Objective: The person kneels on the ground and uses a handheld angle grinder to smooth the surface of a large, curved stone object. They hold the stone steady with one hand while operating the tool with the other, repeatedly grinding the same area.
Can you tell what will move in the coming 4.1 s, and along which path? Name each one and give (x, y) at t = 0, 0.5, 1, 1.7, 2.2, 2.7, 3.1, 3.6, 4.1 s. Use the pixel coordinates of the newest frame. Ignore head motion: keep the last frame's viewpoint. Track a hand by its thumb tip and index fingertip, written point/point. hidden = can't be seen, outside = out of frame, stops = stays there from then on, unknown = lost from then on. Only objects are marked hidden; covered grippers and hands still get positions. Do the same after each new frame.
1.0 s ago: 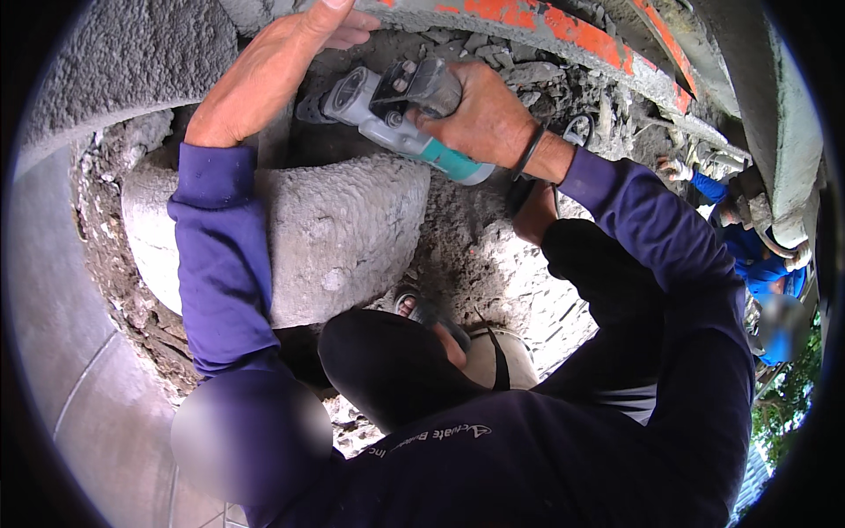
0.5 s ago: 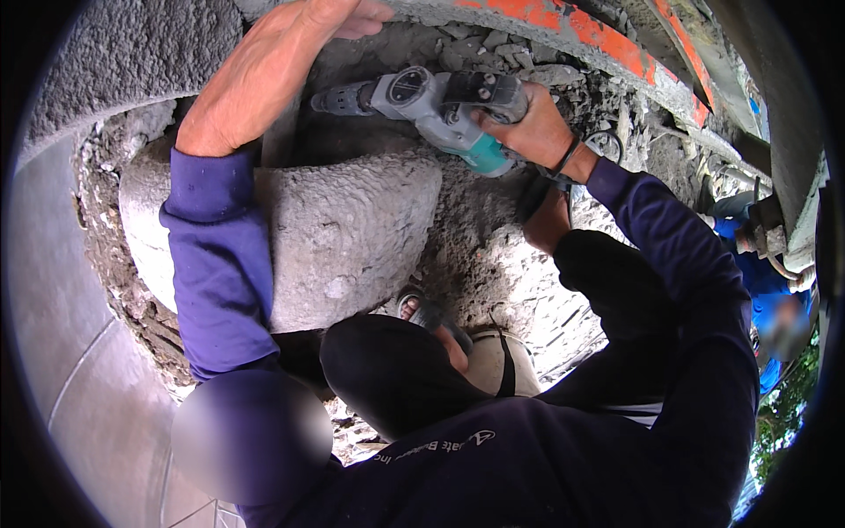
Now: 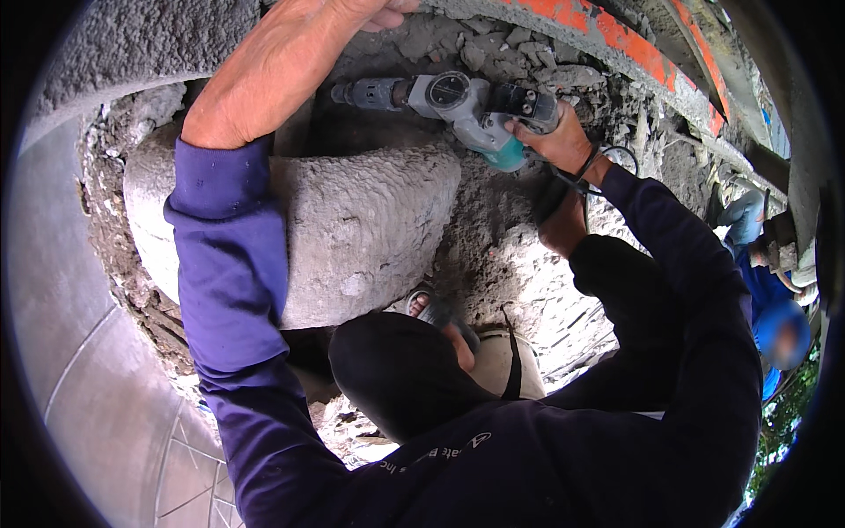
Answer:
teal and gray hammer drill: (473, 112) (412, 117) (446, 126) (456, 91) (438, 110) (496, 115) (504, 118) (501, 125) (502, 113)
left hand: outside/(398, 14) outside/(404, 14) (429, 11)/(409, 10) outside/(429, 31) outside/(417, 51) outside/(396, 6) outside outside outside/(413, 17)
right hand: (508, 129)/(510, 119) (459, 146)/(447, 108) (491, 171)/(480, 132) (501, 100)/(465, 26) (513, 131)/(490, 73) (550, 147)/(545, 119) (558, 131)/(552, 115) (553, 130)/(548, 113) (542, 86)/(544, 83)

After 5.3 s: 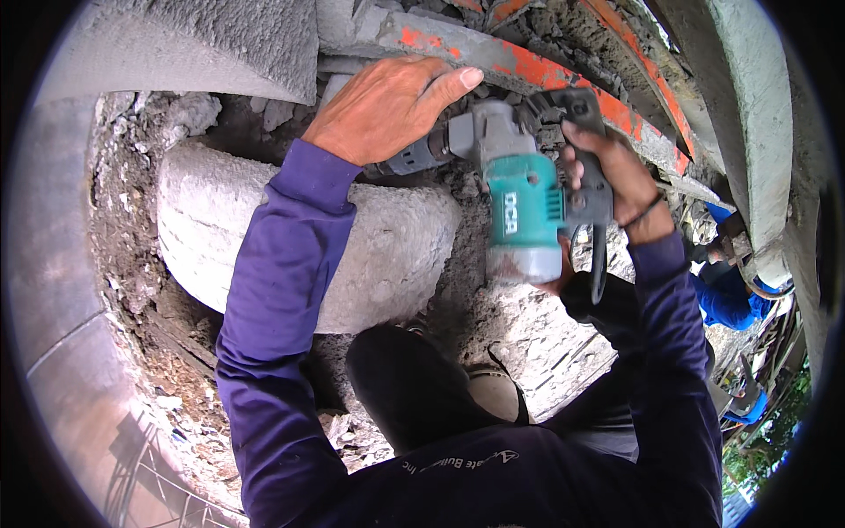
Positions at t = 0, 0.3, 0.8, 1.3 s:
teal and gray hammer drill: (518, 174) (492, 242) (491, 211) (514, 142)
left hand: (475, 79)/(439, 87) (475, 66)/(443, 69) (455, 77)/(437, 89) (459, 26)/(483, 64)
right hand: (567, 125)/(566, 133) (527, 255)/(532, 256) (511, 233)/(516, 214) (546, 86)/(530, 86)

